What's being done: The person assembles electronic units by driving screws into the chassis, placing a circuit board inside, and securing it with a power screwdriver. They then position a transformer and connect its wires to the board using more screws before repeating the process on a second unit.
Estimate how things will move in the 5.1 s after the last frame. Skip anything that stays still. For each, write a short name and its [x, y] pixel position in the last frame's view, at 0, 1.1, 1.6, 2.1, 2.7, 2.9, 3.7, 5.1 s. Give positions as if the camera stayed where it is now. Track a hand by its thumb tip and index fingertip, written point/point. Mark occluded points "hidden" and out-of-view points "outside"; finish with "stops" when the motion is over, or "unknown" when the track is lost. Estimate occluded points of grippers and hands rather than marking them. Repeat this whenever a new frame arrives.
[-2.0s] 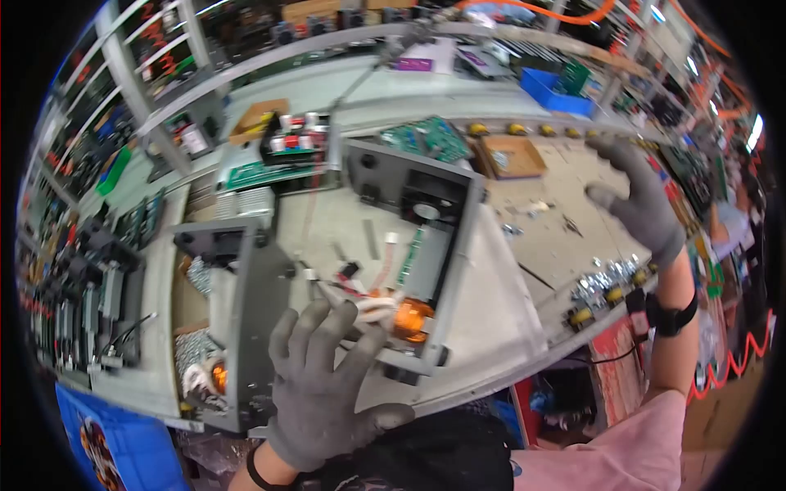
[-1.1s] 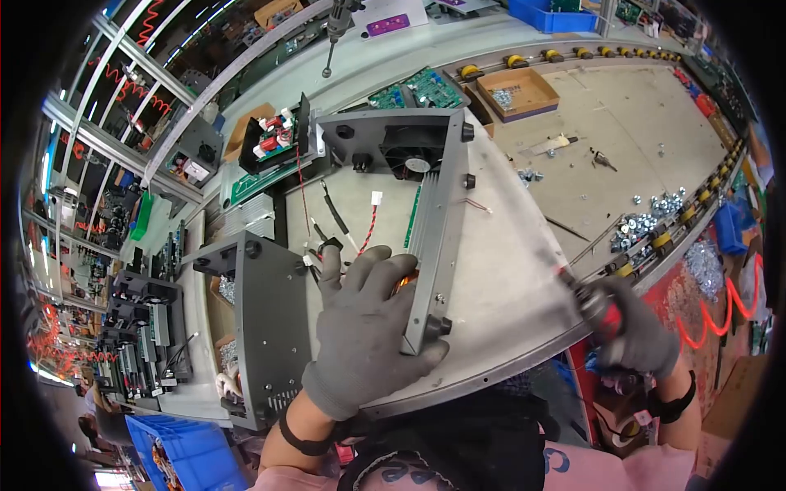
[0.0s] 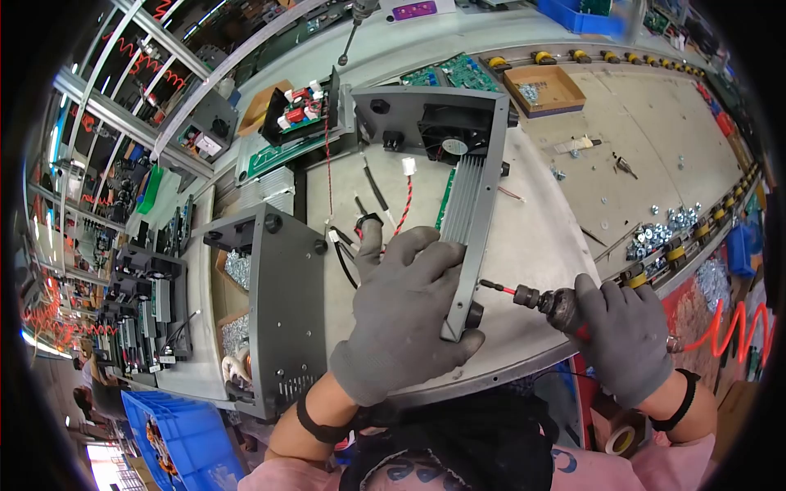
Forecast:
grey metal chassis with fan and copper coil: [457, 203] [507, 156] stops
grey metal chassis with fan and copper coil: [270, 307] [276, 299] [277, 300] [281, 299] [290, 304] stops
red and black pneumatic screwdriver: [562, 309] [356, 388] [358, 382] [377, 378] [454, 344] [450, 345] [424, 349] [364, 307]
left hand: [465, 335]/[459, 270] [262, 385]/[258, 370] [261, 384]/[260, 369] [282, 402]/[266, 369] [219, 301]/[220, 294] [250, 268]/[251, 249] [200, 273]/[216, 267] [294, 324]/[287, 313]
right hand: [585, 323]/[585, 281] [372, 424]/[351, 364] [373, 410]/[354, 355] [396, 409]/[371, 340] [463, 369]/[452, 312] [455, 366]/[440, 306] [422, 379]/[417, 318] [347, 350]/[367, 277]

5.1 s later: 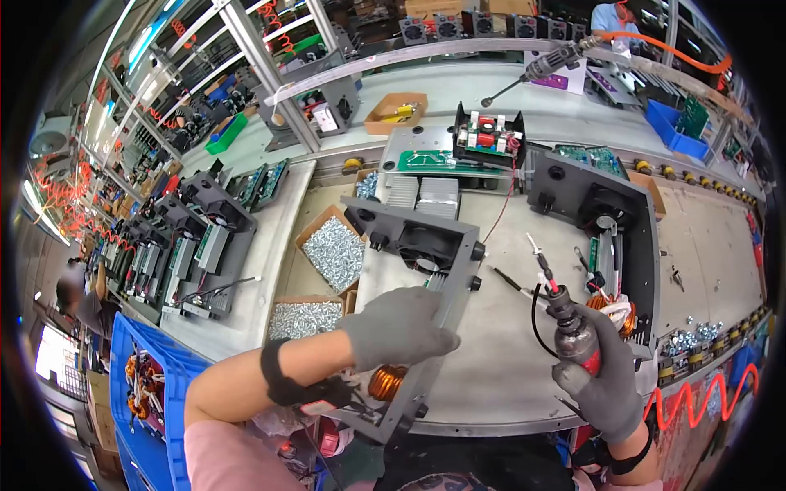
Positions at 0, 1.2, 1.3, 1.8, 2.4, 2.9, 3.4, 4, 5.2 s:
grey metal chassis with fan and copper coil: [411, 313] [409, 342] stops
red and black pneumatic screwdriver: [575, 338] [614, 290] [613, 291] [610, 299] [609, 300] [608, 298] [608, 297] [610, 319] [525, 401]
circuit board module with red capacitors and heat sink: [421, 196] [421, 196] [421, 196] [450, 199] [425, 157] [279, 159] [310, 293] [316, 267] [380, 317]
left hand: [453, 338]/[432, 324] [470, 173]/[441, 161] [469, 215]/[447, 196] [446, 242]/[452, 234] [404, 142]/[395, 139] [239, 173]/[250, 178] [299, 256]/[292, 272] [297, 240]/[307, 238] [351, 294]/[372, 290]
right hand: [555, 371]/[574, 314] [605, 309]/[609, 262] [605, 309]/[610, 264] [601, 327]/[606, 276] [595, 328]/[608, 279] [595, 327]/[603, 282] [591, 318]/[608, 277] [593, 341]/[608, 303] [510, 440]/[534, 384]

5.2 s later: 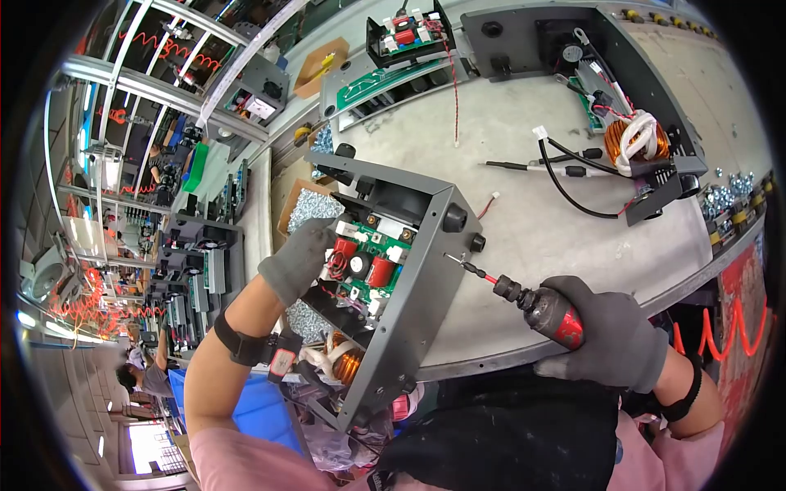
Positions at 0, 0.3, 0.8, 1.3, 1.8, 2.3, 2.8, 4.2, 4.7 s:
red and black pneumatic screwdriver: [549, 314] [546, 310] [542, 296] [508, 291] [475, 289] [475, 292] [485, 309] [510, 336] [526, 378]
circuit board module with red capacitors and heat sink: [362, 266] [363, 268] [373, 265] [328, 285] [328, 285] [328, 285] [328, 285] [328, 285] [373, 246]
handful of small silver screws: hidden hidden hidden [304, 226] [316, 242] [331, 262] [367, 263] hidden hidden
left hand: [329, 254]/[347, 241] [333, 255]/[347, 242] [332, 250]/[350, 237] [291, 204]/[317, 191] [319, 223]/[341, 223] [326, 253]/[354, 230] [349, 253]/[374, 238] [375, 288]/[389, 279] [310, 260]/[314, 251]
right hand: [542, 372]/[556, 289] [544, 360]/[554, 287] [554, 335]/[553, 259] [491, 344]/[516, 243] [461, 338]/[479, 245] [463, 337]/[475, 248] [482, 353]/[485, 259] [506, 381]/[522, 291] [526, 429]/[530, 347]

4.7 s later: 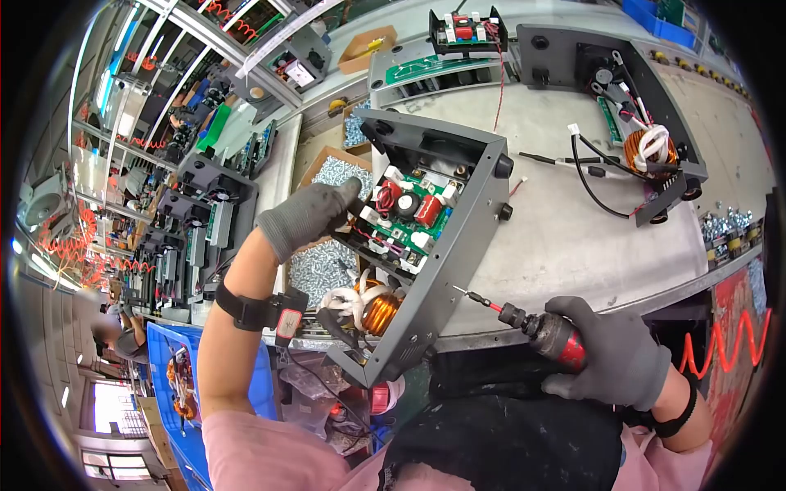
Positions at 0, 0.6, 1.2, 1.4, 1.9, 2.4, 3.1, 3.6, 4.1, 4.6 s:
red and black pneumatic screwdriver: [555, 336] [537, 329] [583, 303] [618, 260] [634, 265] [627, 244] [650, 241] [642, 243] [661, 246] [676, 243]
handful of small silver screws: hidden hidden [286, 195] [392, 206] [556, 235] [546, 217] [584, 212] [569, 186] [600, 179] [616, 158]
left hand: [342, 210]/[347, 203] [357, 209]/[362, 209] [281, 194]/[303, 167] [464, 332]/[480, 325] [558, 219]/[565, 221] [556, 216]/[551, 215] [581, 199]/[584, 201] [579, 173]/[578, 179] [603, 159]/[603, 167] [629, 146]/[620, 155]
right hand: [553, 391]/[560, 306] [543, 366]/[548, 292] [574, 348]/[593, 259] [614, 300]/[621, 228] [634, 296]/[634, 244] [627, 266]/[624, 234] [650, 266]/[646, 226] [643, 270]/[641, 229] [662, 272]/[658, 230] [677, 271]/[671, 226]

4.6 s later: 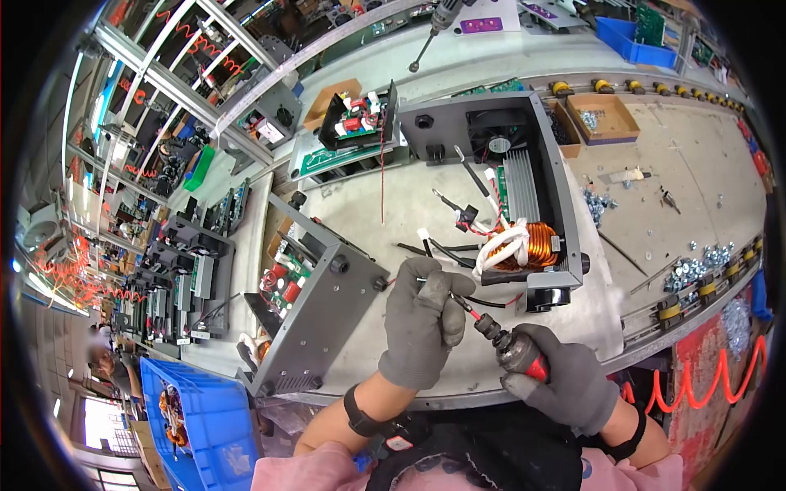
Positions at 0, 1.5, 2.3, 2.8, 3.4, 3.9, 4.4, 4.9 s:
red and black pneumatic screwdriver: [519, 354] [639, 240] [670, 220] [682, 231] [657, 259] [632, 276] [625, 254] [620, 237]
circuit board module with red capacitors and heat sink: [359, 120] [359, 120] [338, 89] [441, 178] [432, 206] [467, 202] [477, 195] [479, 202]
left hand: [438, 270]/[441, 272] [375, 211]/[356, 219] [299, 86]/[303, 92] [423, 144]/[421, 143] [427, 187]/[441, 160] [480, 163]/[478, 172] [485, 158]/[485, 167] [431, 177]/[450, 164]
right hand: [508, 385]/[523, 333] [640, 259]/[624, 236] [672, 227]/[657, 219] [688, 241]/[672, 222] [651, 282]/[651, 248] [629, 312]/[629, 254] [627, 275]/[626, 234] [621, 265]/[626, 211]

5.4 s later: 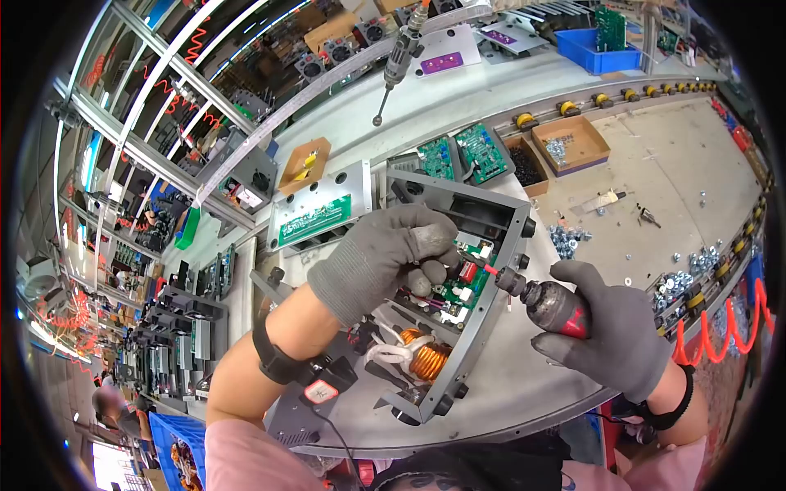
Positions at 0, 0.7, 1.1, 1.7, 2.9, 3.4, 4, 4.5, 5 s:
grey metal chassis with fan and copper coil: [295, 393] [295, 393] [295, 393] [295, 393] [295, 393] [295, 393] [295, 393] [295, 393] [341, 362]
red and black pneumatic screwdriver: [556, 308] [551, 323] [561, 326] [548, 376] [618, 350] hidden hidden hidden hidden
circuit board module with red capacitors and heat sink: [271, 364] [271, 364] [271, 364] [271, 364] [271, 364] [271, 364] [271, 364] [271, 364] [312, 351]
circuit board module with red capacitors and heat sink: [454, 273] [454, 273] [444, 269] [433, 264] [457, 257] [497, 254] [500, 253] [498, 250] hidden
handful of small silver screws: [445, 252] [468, 258] [483, 262] hidden hidden hidden hidden hidden hidden
left hand: [442, 229]/[449, 233] [463, 235]/[470, 225] [478, 232]/[485, 228] [380, 253]/[356, 288] [393, 274]/[394, 272] [392, 222]/[395, 200] [208, 316]/[206, 300] [203, 401]/[221, 383] [278, 421]/[269, 391]
right hand: [543, 347]/[564, 273] [539, 358]/[558, 291] [548, 361]/[562, 290] [545, 419]/[551, 353] [636, 371]/[660, 328] [697, 360]/[717, 332] [482, 394]/[512, 337] [462, 401]/[470, 378] [434, 235]/[441, 192]

